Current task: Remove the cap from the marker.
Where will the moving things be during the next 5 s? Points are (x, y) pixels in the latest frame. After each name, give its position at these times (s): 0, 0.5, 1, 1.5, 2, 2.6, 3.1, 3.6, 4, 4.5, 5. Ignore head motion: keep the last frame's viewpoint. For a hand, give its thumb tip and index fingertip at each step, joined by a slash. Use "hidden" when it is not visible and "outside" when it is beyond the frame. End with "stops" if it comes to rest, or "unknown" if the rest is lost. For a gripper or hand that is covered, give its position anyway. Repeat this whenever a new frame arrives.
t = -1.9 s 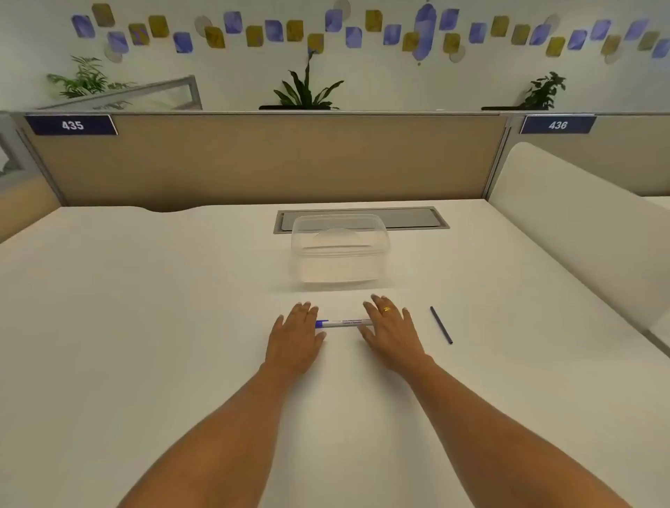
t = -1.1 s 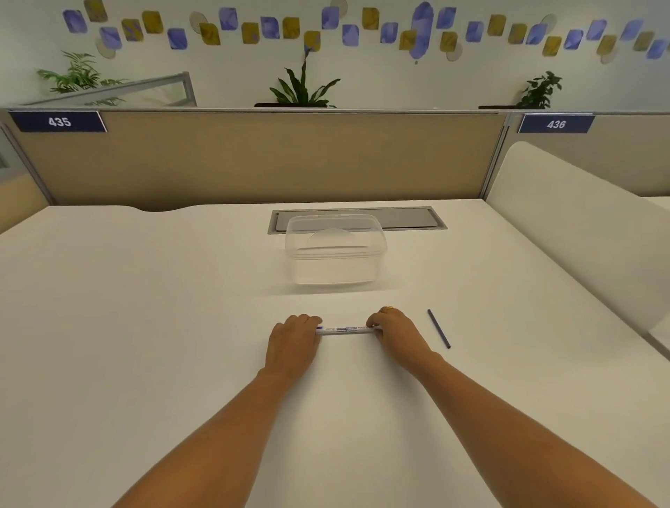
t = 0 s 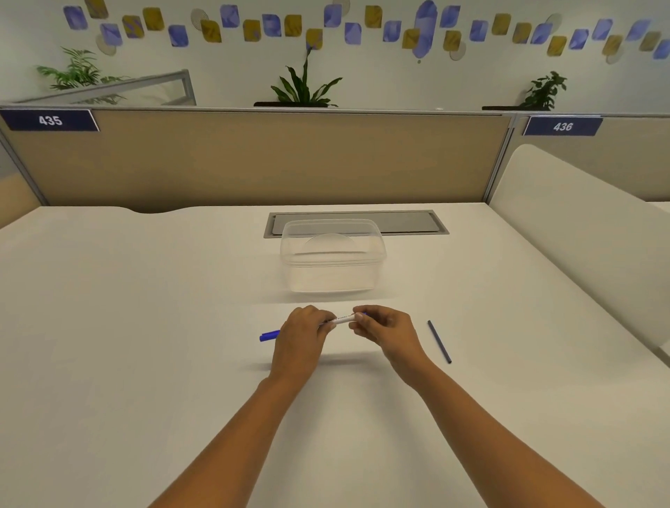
white marker with blue tip cover: (313, 326) (312, 320) (298, 324) (297, 319) (293, 319) (291, 323) (292, 319) stops
left hand: (330, 318)/(333, 317) (332, 310)/(334, 310) (346, 302)/(347, 316) (343, 306)/(344, 304) (341, 308)/(341, 308) (337, 306)/(337, 307) stops
right hand: (357, 314)/(352, 310) (360, 300)/(356, 317) (350, 301)/(347, 321) (348, 302)/(353, 323) (345, 299)/(348, 321) (342, 302)/(345, 318) (345, 302)/(349, 319) (347, 297)/(356, 318) (347, 291)/(350, 317) (361, 290)/(349, 310) (344, 299)/(348, 308)

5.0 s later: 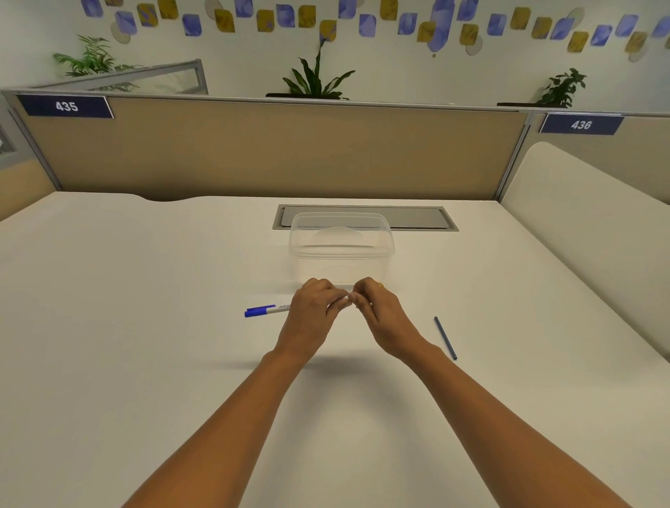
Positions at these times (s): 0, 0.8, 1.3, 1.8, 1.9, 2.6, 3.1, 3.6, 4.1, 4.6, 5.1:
right hand: (351, 291)/(355, 301) (355, 284)/(358, 309) (349, 295)/(346, 296) (349, 296)/(352, 309) (350, 295)/(353, 310) (361, 283)/(365, 315) (348, 298)/(349, 304) (355, 291)/(357, 310) (358, 285)/(369, 317) (347, 305)/(345, 301) (350, 298)/(346, 302)

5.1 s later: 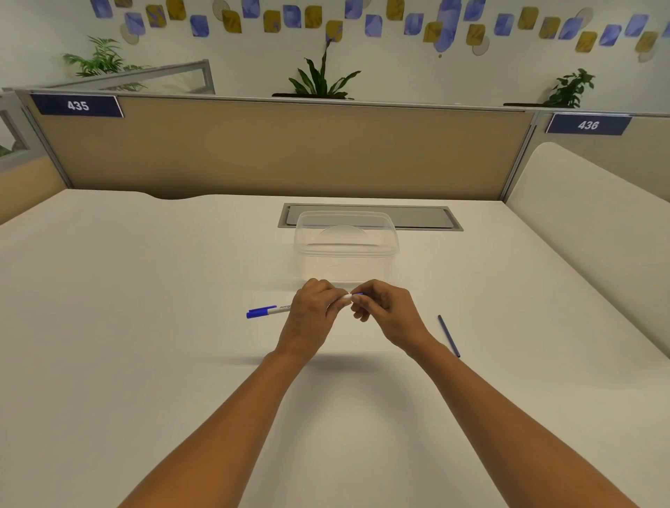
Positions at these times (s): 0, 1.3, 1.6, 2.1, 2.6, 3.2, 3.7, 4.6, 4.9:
white marker with blue tip cover: (300, 307) (306, 306) (303, 308) (300, 307) (301, 305) (267, 312) (274, 314) (284, 319) (283, 324)
small blue end cap: hidden (360, 297) hidden hidden hidden (377, 284) (366, 288) (378, 300) (378, 313)
left hand: (346, 297)/(345, 296) (357, 297)/(351, 297) (349, 299)/(347, 297) (347, 299)/(345, 298) (346, 295)/(345, 294) (309, 295)/(310, 295) (316, 297)/(317, 296) (326, 301)/(328, 300) (326, 304)/(328, 302)
right hand: (354, 295)/(350, 298) (359, 281)/(363, 310) (351, 293)/(352, 296) (353, 299)/(348, 294) (355, 292)/(349, 292) (389, 273)/(384, 286) (380, 278)/(374, 286) (386, 304)/(381, 297) (385, 322)/(380, 320)

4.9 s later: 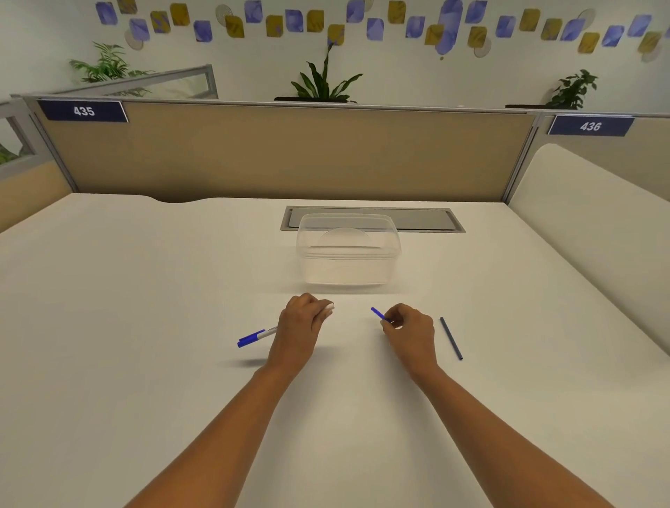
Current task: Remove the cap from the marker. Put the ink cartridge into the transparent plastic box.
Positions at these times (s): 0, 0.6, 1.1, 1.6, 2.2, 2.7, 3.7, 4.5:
white marker with blue tip cover: (286, 326) (304, 320) (340, 300) (360, 289) (358, 287) (347, 303) (340, 295) (302, 290)
left hand: (328, 306)/(331, 304) (349, 319)/(350, 319) (357, 337)/(366, 334) (322, 322)/(333, 303) (306, 333)/(310, 317) (306, 333)/(309, 317) (331, 303)/(331, 299) (298, 288)/(302, 291)
right hand: (387, 324)/(383, 322) (370, 303)/(368, 313) (349, 299)/(334, 303) (354, 295)/(350, 295) (352, 301)/(348, 297) (347, 315)/(345, 314) (343, 309)/(336, 303) (349, 344)/(345, 332)

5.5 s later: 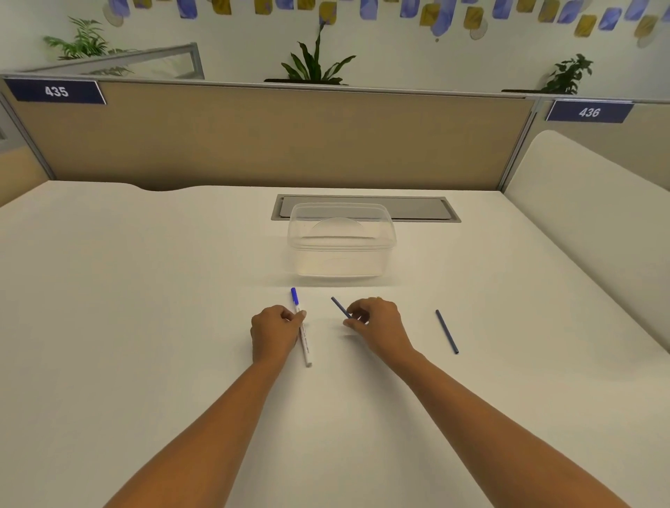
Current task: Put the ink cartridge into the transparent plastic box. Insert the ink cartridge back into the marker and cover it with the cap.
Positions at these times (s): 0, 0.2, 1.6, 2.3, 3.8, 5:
white marker with blue tip cover: (301, 327) (307, 326) (307, 326) (307, 326) (309, 324) (323, 302)
dark blue ink cartridge: (344, 310) (339, 289) (328, 268) stops
dark blue ink cartridge: (447, 331) (447, 331) (447, 331) (447, 331) (394, 318) (370, 262)
left hand: (304, 311)/(296, 327) (288, 307)/(288, 318) (279, 308)/(274, 297) (289, 330)/(285, 315) (305, 344)/(320, 345) (342, 293)/(339, 281)
right hand: (346, 320)/(347, 313) (342, 294)/(343, 288) (344, 221)/(341, 220) (366, 319)/(361, 320) (412, 333)/(387, 311) (360, 268)/(358, 256)

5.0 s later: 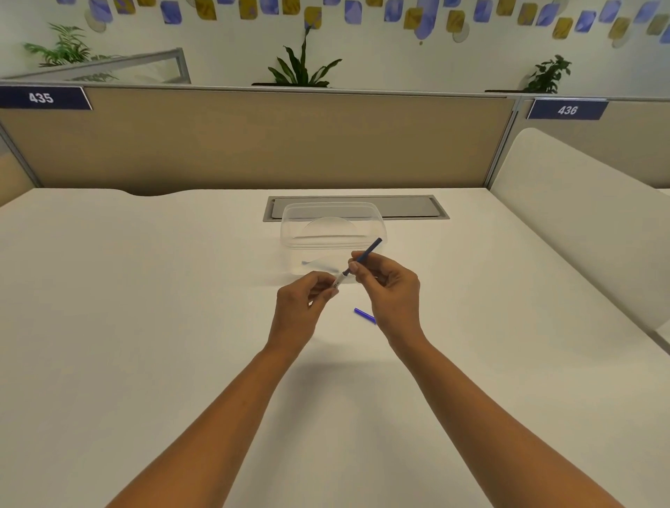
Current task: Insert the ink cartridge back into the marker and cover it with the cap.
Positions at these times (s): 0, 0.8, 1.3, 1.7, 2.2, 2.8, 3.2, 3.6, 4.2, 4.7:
white marker with blue tip cover: (317, 299) (315, 298) (314, 294) (304, 299) (295, 305) (295, 306) (297, 306) (298, 306) (293, 305) (294, 301)
small blue end cap: (365, 315) (365, 315) (365, 315) (364, 296) (345, 274) (346, 272) (346, 272) (345, 276) stops
left hand: (336, 288)/(333, 277) (333, 289)/(331, 278) (326, 285)/(328, 278) (323, 291)/(325, 283) (319, 292)/(321, 286) (319, 292)/(320, 287) (321, 293)/(323, 288) (323, 295)/(323, 290) (320, 297)/(319, 290) (323, 291)/(323, 284)
right hand: (353, 263)/(351, 251) (360, 272)/(356, 264) (376, 319)/(376, 318) (374, 304)/(374, 302) (360, 268)/(354, 263) (360, 266)/(353, 260) (361, 267)/(354, 261) (356, 270)/(347, 265) (351, 274)/(348, 278) (346, 275)/(343, 280)

